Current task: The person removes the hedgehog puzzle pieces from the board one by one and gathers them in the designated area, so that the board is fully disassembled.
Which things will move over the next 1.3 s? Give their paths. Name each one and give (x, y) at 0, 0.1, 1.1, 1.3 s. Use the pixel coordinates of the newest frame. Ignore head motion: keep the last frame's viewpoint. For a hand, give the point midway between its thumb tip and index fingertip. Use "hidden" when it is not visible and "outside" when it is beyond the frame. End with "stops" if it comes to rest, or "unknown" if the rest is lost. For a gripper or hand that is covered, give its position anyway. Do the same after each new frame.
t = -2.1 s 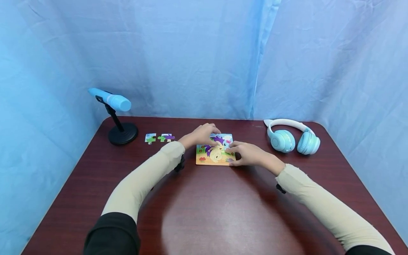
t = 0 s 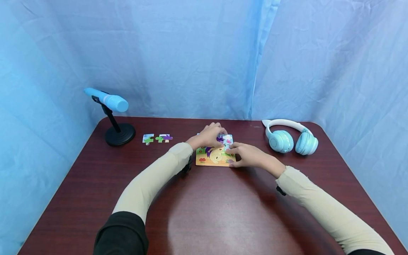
corner puzzle piece with pink butterfly: (226, 140) (226, 140) (220, 137) (213, 136)
left hand: (229, 140) (229, 140) (224, 137) (217, 136)

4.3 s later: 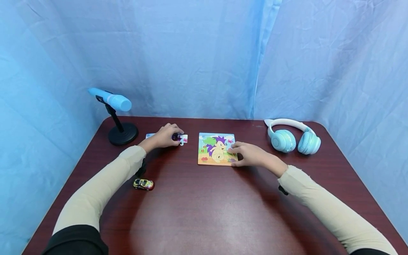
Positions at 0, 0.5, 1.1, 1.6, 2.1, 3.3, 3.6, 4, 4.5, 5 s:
left hand: (186, 137) (197, 138) (208, 147) stops

